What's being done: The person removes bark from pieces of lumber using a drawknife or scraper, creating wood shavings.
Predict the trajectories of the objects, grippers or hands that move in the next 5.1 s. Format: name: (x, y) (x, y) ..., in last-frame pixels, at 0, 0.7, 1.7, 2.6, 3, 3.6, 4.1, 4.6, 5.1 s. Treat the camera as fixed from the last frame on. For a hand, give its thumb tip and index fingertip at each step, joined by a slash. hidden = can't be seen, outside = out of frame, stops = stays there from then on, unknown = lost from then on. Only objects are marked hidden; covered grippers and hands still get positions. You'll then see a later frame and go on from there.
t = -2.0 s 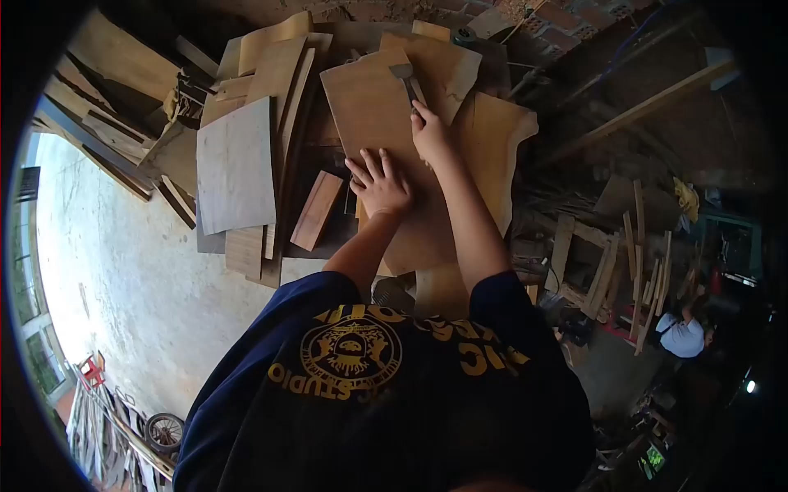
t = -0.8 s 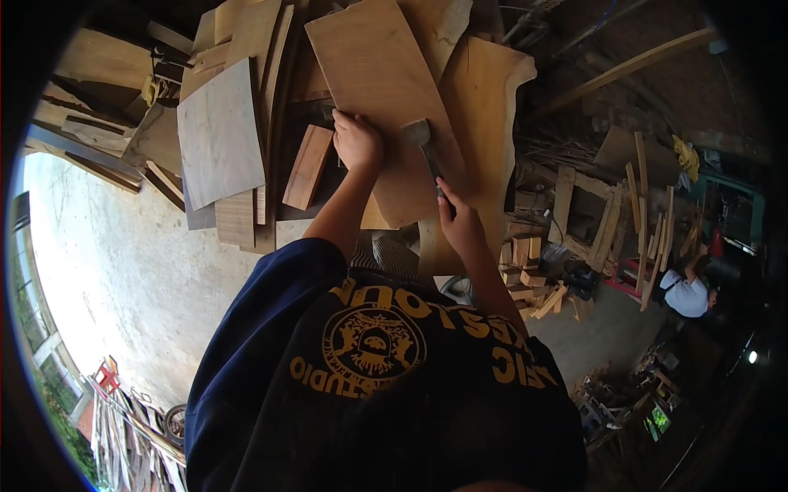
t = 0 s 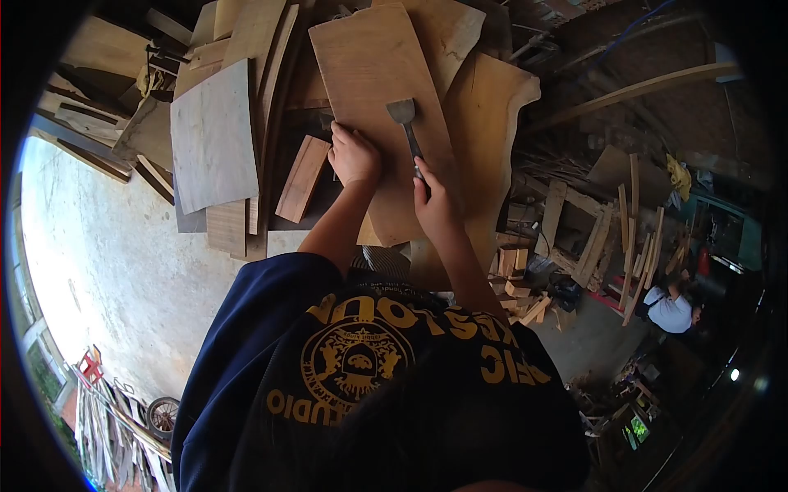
metal scraper with dark handle: (410, 138) (399, 75) (385, 71) (438, 231) (430, 233) (421, 219) (382, 114) (373, 76) (388, 121)
right hand: (418, 179)/(419, 159) (403, 111)/(406, 97) (396, 104)/(398, 90) (448, 269)/(448, 251) (437, 272)/(437, 253) (428, 259)/(429, 238) (391, 150)/(393, 130) (385, 108)/(387, 92) (398, 159)/(403, 141)

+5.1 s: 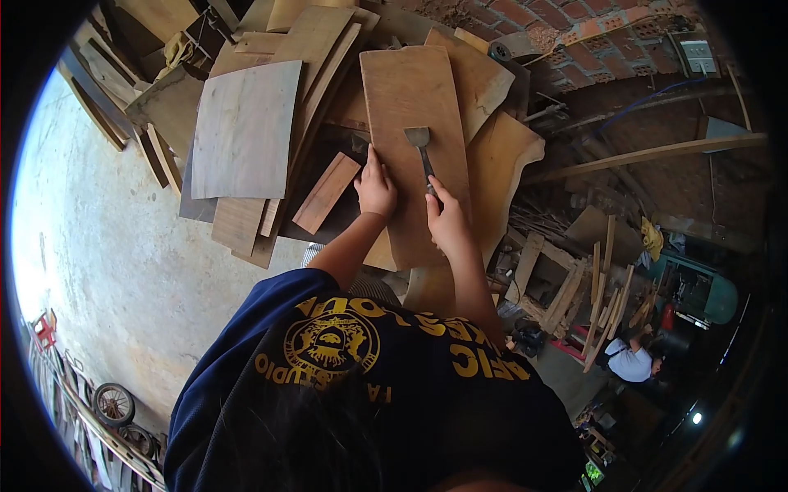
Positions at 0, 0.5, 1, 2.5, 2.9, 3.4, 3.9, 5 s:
metal scraper with dark handle: (425, 159) (416, 89) (413, 75) (420, 265) (427, 285) (425, 295) (418, 285) (411, 259)
left hand: (383, 169)/(368, 145) (384, 169)/(370, 145) (382, 170)/(368, 147) outside outside (406, 282)/(399, 230) (394, 262)/(364, 204) (394, 261)/(362, 202)
right hand: (428, 194)/(432, 179) (420, 115)/(422, 102) (413, 101)/(416, 90) (421, 303)/(424, 282) (428, 316)/(433, 297) (428, 328)/(431, 309) (420, 321)/(421, 300) (408, 295)/(413, 276)

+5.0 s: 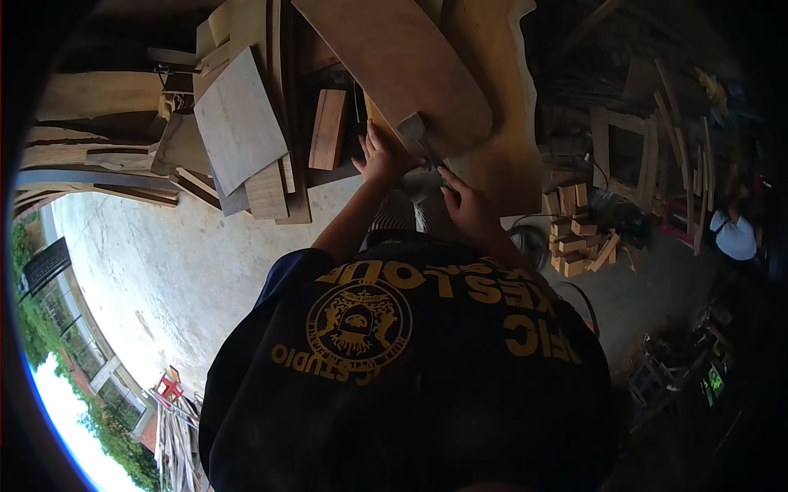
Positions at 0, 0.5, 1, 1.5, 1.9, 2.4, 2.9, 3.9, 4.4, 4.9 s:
metal scraper with dark handle: (430, 151) (420, 146) (390, 101) (351, 49) (365, 68) (338, 16) (554, 154) (568, 196) (525, 187) (460, 164)
reddish-brown wooden board with a rounded corner: (400, 64) (400, 64) (400, 64) (400, 64) (400, 64) (400, 64) (404, 56) (393, 46) (396, 65) (397, 65)
right hand: (443, 190)/(441, 168) (434, 185)/(431, 162) (407, 138)/(405, 118) (365, 77)/(363, 60) (381, 100)/(379, 82) (347, 45)/(371, 16) (542, 176)/(551, 169) (553, 214)/(551, 214) (518, 220)/(519, 214) (463, 211)/(470, 183)

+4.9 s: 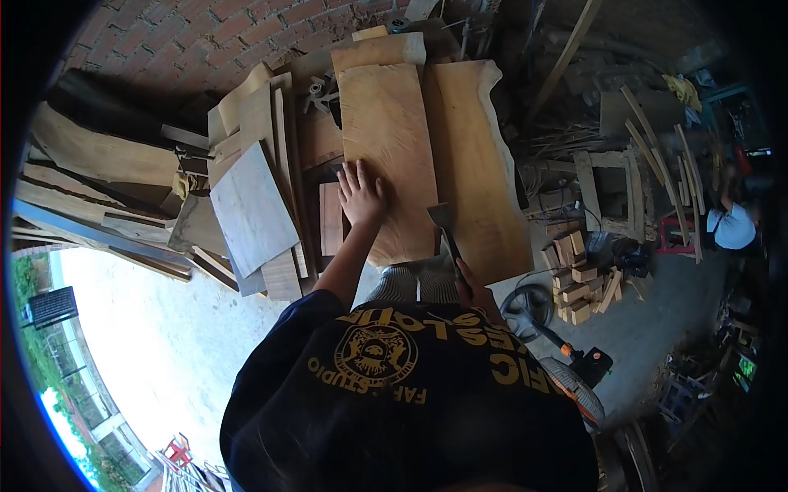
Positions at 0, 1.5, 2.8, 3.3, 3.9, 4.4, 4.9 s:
metal scraper with dark handle: (451, 242) (410, 175) (413, 171) (484, 284) (478, 278) (444, 244) (423, 245)
reddish-brown wooden board with a rounded corner: (389, 160) (389, 160) (386, 154) (380, 144) (307, 182) (251, 217) (257, 214)
left hand: (379, 179)/(355, 161) (383, 176)/(361, 154) (378, 172)/(344, 159) (387, 159)/(390, 146) (270, 193)/(280, 156) (222, 240)/(225, 219) (248, 209)/(247, 193)
right hand: (458, 283)/(461, 257) (411, 211)/(414, 192) (415, 206)/(417, 184) (476, 317)/(488, 297) (475, 308)/(483, 291) (450, 281)/(456, 261) (427, 283)/(434, 260)

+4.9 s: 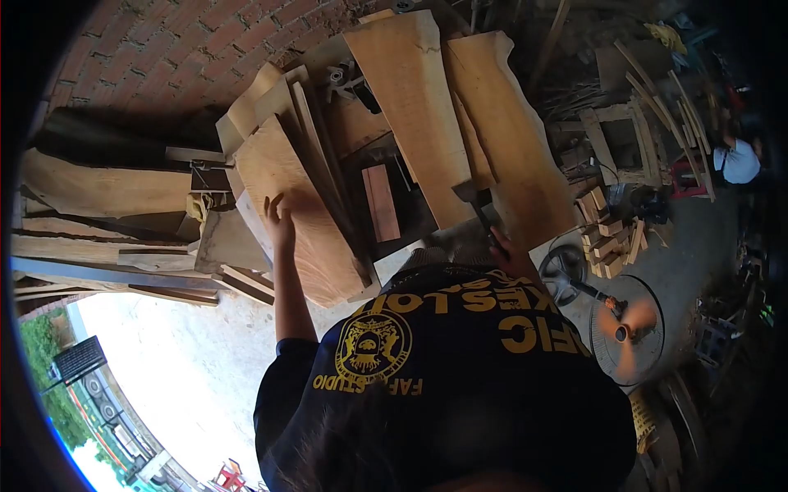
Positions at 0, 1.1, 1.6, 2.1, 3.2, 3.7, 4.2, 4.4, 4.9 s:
metal scraper with dark handle: (479, 214) (456, 144) (452, 125) (458, 141) (443, 106) (404, 32) (519, 161) (560, 211) (570, 254)
reddish-brown wooden board with a rounded corner: (299, 212) (277, 179) stops
left hand: (286, 209)/(282, 193) (399, 124)/(379, 113) (399, 124)/(378, 114) (398, 126)/(378, 116) (401, 126)/(378, 117) (401, 125)/(379, 116) (456, 161)/(465, 138) (398, 82)/(397, 64) (393, 32)/(391, 27)
right hand: (490, 251)/(492, 228) (463, 181)/(465, 159) (461, 158)/(459, 138) (468, 177)/(466, 158) (457, 137)/(453, 121) (410, 47)/(409, 45) (526, 196)/(533, 180) (560, 243)/(566, 232) (564, 276)/(564, 275)

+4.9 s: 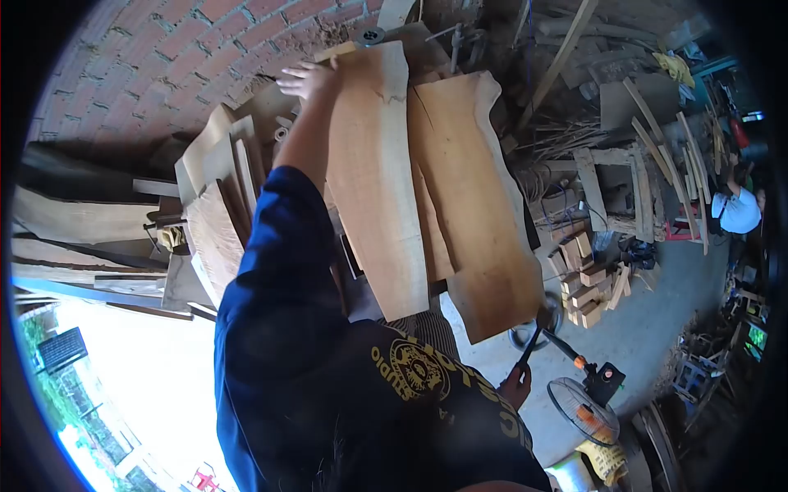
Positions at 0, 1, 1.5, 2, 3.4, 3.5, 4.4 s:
metal scraper with dark handle: (531, 343) (483, 302) (434, 283) (430, 278) (462, 278) (466, 279) (445, 264)
left hand: (352, 72)/(353, 65) (383, 231)/(396, 211) (372, 163)/(346, 139) unknown
right hand: (518, 367)/(520, 363) (478, 345)/(490, 322) (439, 326)/(441, 301) (429, 321)/(432, 298) (465, 316)/(465, 292) (467, 316)/(468, 292) (448, 315)/(449, 289)

